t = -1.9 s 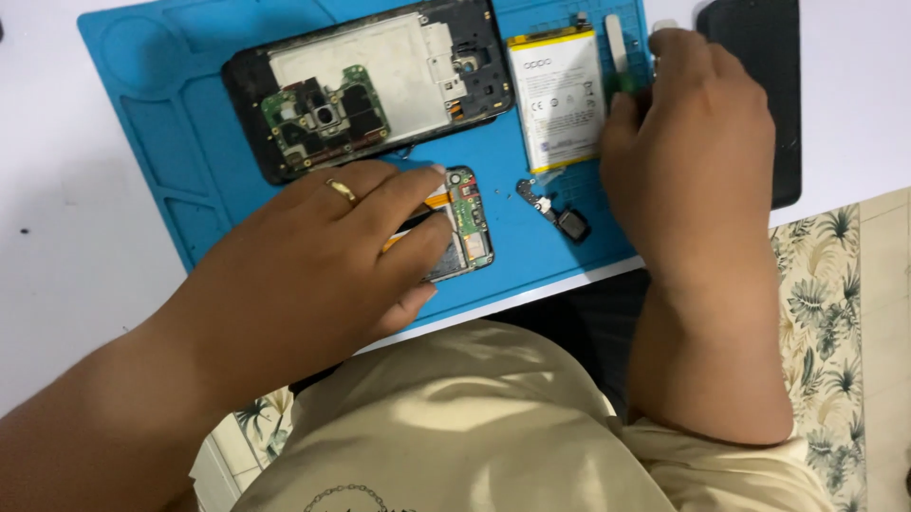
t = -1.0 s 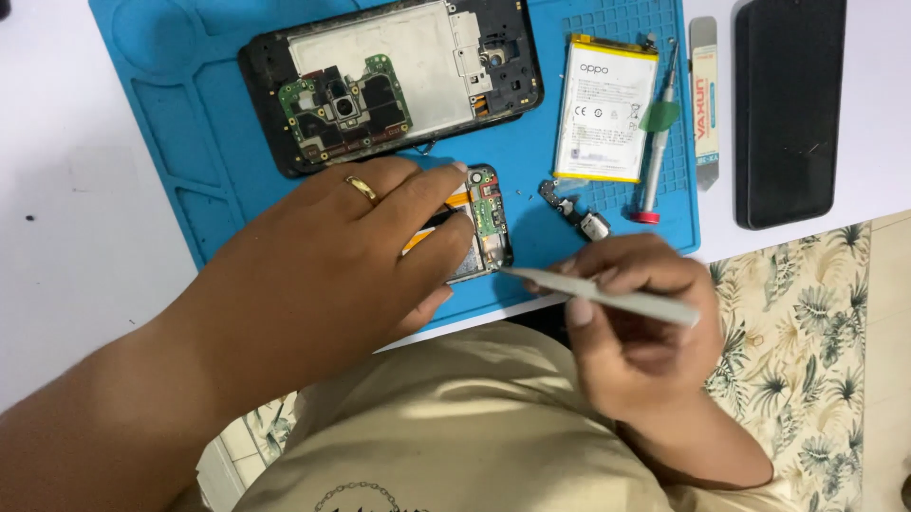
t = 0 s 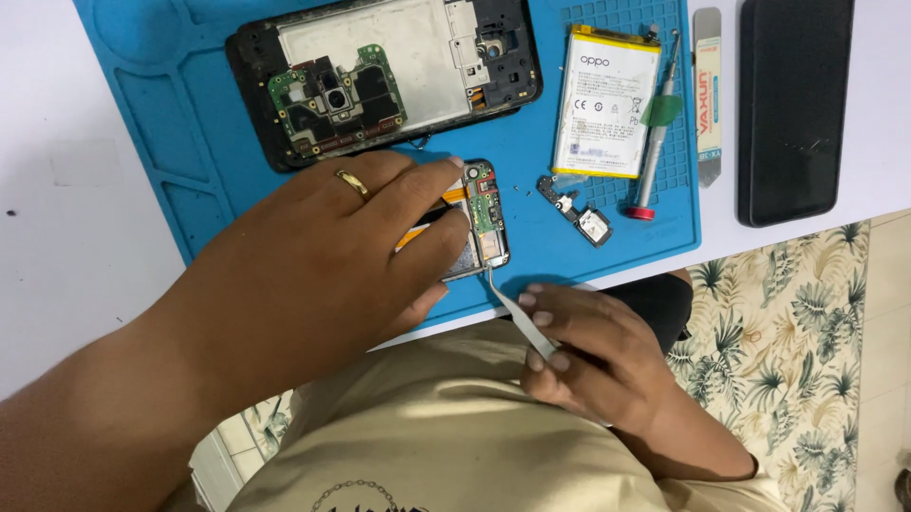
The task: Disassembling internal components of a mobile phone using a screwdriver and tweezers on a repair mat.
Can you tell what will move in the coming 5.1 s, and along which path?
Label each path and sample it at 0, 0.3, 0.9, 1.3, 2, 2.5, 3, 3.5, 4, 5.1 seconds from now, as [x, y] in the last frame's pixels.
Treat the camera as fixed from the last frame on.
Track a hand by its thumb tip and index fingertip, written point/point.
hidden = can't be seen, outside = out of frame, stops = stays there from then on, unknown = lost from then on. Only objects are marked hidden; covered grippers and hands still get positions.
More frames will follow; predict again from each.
curved metal tweezers: [535, 336] [569, 339] [579, 329] [561, 342] [528, 342] [523, 340] [522, 334] [513, 327] [515, 327] [524, 301]
right hand: [528, 363]/[559, 360] [553, 356]/[584, 349] [565, 341]/[597, 330] [544, 350]/[571, 351] [511, 363]/[542, 364] [515, 353]/[526, 319] [517, 341]/[514, 336] [490, 340]/[496, 335] [493, 338]/[497, 329] [512, 328]/[511, 314]

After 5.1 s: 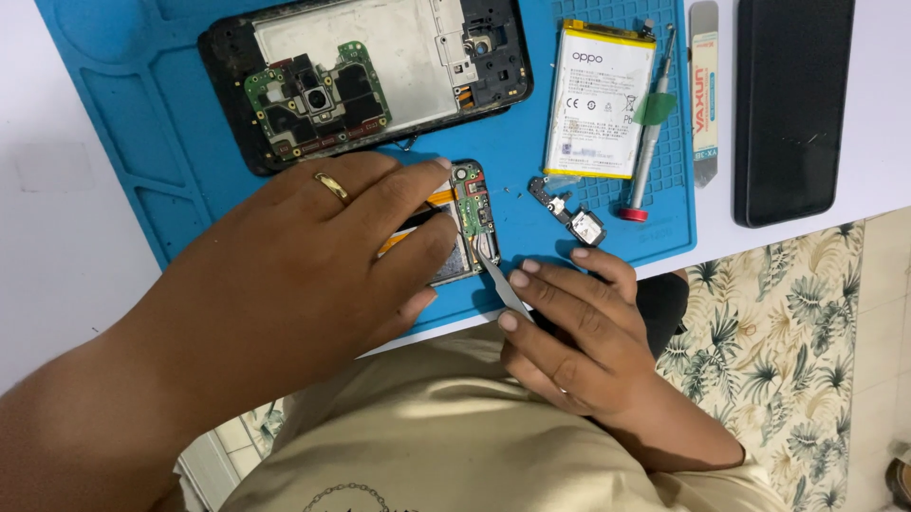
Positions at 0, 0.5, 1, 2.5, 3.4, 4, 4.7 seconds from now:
right hand: [505, 333]/[503, 320] [497, 343]/[497, 319] [496, 341]/[495, 319] [512, 330]/[509, 314] [519, 316]/[520, 307] [516, 347]/[511, 324] [502, 344]/[494, 320]

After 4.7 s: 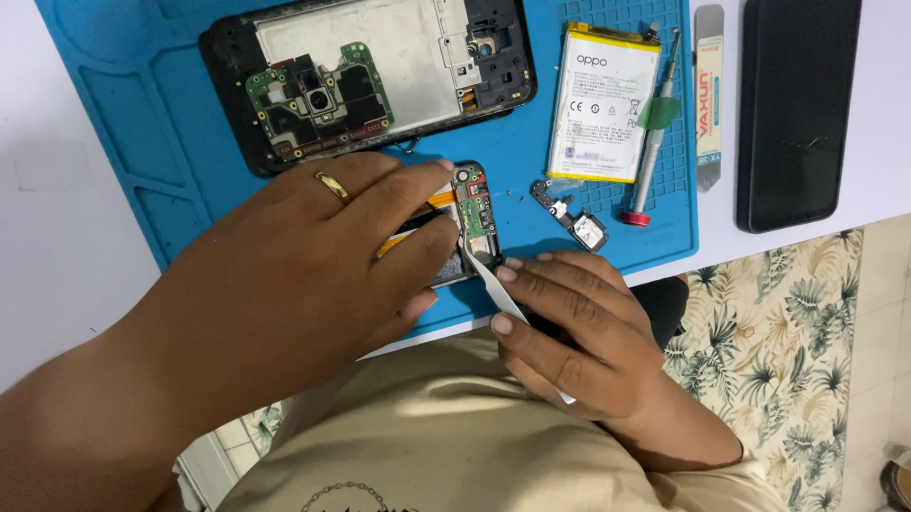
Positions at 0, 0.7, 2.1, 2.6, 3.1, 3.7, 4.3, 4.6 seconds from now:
curved metal tweezers: [512, 314] [511, 311] [659, 206] [589, 228] [565, 256] [545, 262] [541, 243] [546, 237]
left hand: [424, 297]/[437, 230] [419, 298]/[433, 233] [378, 188]/[403, 154] [436, 259]/[499, 203] [402, 241]/[434, 243] [403, 248]/[430, 248] [422, 267]/[434, 247] [417, 266]/[436, 246]
right hand: [503, 346]/[495, 321] [493, 336]/[497, 318] [695, 224]/[684, 190] [585, 244]/[586, 207] [556, 260]/[558, 238] [535, 263]/[541, 241] [536, 253]/[528, 226] [545, 250]/[544, 222]

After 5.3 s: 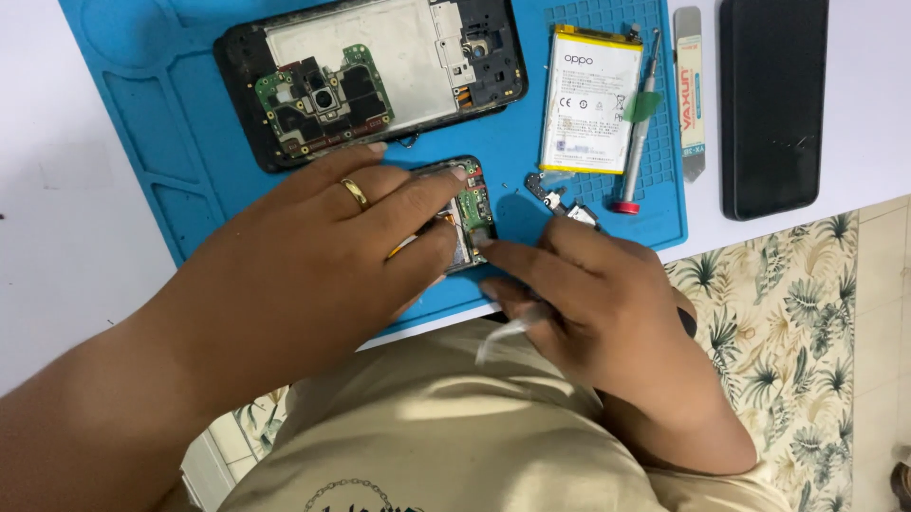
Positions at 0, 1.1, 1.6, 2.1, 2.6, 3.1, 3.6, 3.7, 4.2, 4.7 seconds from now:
curved metal tweezers: [524, 321] [506, 304] [505, 303] [507, 311] [523, 310] [517, 315] [542, 279] [539, 278] [546, 242] [582, 262]
small green charging circuit board: [474, 209] [476, 207] [476, 207] [478, 208] [478, 208] [478, 206] [480, 194] [479, 192] [476, 183] [498, 187]
left hand: [423, 255]/[422, 242] [377, 245]/[431, 238] [382, 245]/[427, 241] [393, 247]/[431, 242] [384, 245]/[423, 245] [391, 253]/[429, 242] [386, 250]/[423, 246] [386, 247]/[425, 246] [375, 240]/[416, 246] [384, 245]/[422, 244]
right hand: [495, 287]/[486, 250] [502, 264]/[492, 250] [501, 265]/[492, 246] [503, 265]/[498, 248] [517, 259]/[509, 247] [531, 263]/[501, 246] [528, 224]/[516, 212] [527, 217]/[514, 211] [542, 186]/[510, 184] [569, 208]/[566, 203]

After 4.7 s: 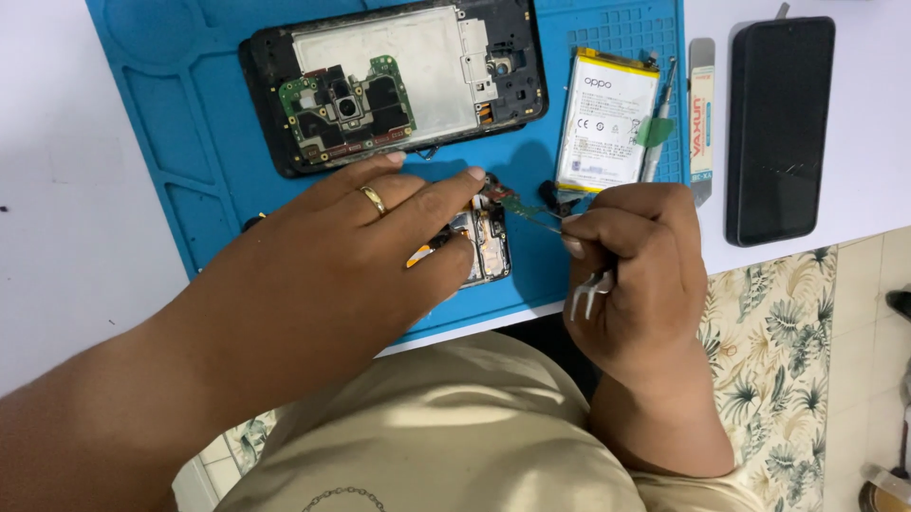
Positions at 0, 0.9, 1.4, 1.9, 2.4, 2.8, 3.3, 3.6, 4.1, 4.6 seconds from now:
curved metal tweezers: [598, 283] [740, 225] [666, 231] [701, 222] [654, 196] [638, 219] [522, 336] [445, 380] [547, 225] [569, 210]
small green charging circuit board: [515, 203] [575, 261] [511, 261] [556, 238] [517, 222] [495, 224] [437, 244] [424, 253] [432, 205] [454, 207]
left hand: [399, 255]/[437, 256] [455, 298]/[471, 257] [481, 295]/[439, 317] [456, 268]/[454, 282] [356, 154]/[358, 122] [435, 226]/[416, 256] [377, 208]/[370, 215] [382, 205]/[371, 240] [368, 188]/[364, 225] [383, 207]/[375, 224]
right hand: [587, 230]/[584, 224] [664, 248]/[656, 249] [607, 259]/[595, 259] [648, 239]/[636, 252] [604, 217]/[592, 230] [582, 235]/[575, 244] [482, 316]/[497, 292] [447, 320]/[461, 312] [500, 259]/[500, 272] [539, 240]/[524, 259]

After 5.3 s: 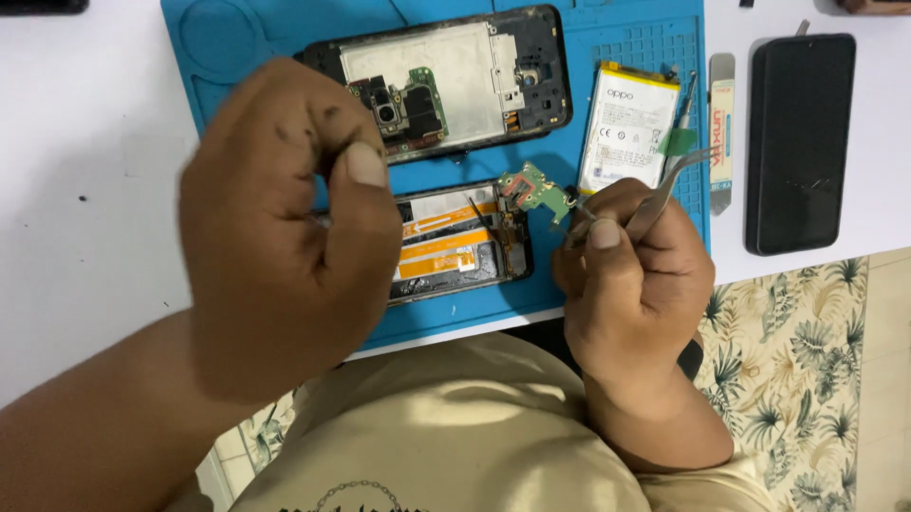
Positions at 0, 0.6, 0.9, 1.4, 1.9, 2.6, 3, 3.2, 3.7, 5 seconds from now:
curved metal tweezers: [652, 208] [638, 222] [607, 263] [630, 274] [619, 220] [538, 269] [596, 232] [597, 213] [588, 188] [458, 136]
small green charging circuit board: [542, 195] [524, 203] [500, 221] [519, 214] [510, 199] [473, 207] [488, 200] [490, 193] [477, 182] [412, 154]
left hand: [355, 149]/[358, 184] [470, 201]/[472, 199] [450, 208]/[448, 221] [384, 171]/[387, 182] [478, 194]/[458, 217] [420, 181]/[434, 171] [405, 147]/[414, 145] [443, 158]/[455, 144] [432, 165]/[443, 176] [393, 185]/[399, 98]
right hand: [609, 219]/[590, 240] [591, 230]/[587, 259] [567, 261]/[564, 274] [593, 263]/[580, 275] [578, 230]/[564, 251] [527, 259]/[525, 266] [563, 234]/[561, 265] [563, 219]/[557, 256] [551, 196]/[558, 239] [427, 184]/[457, 176]

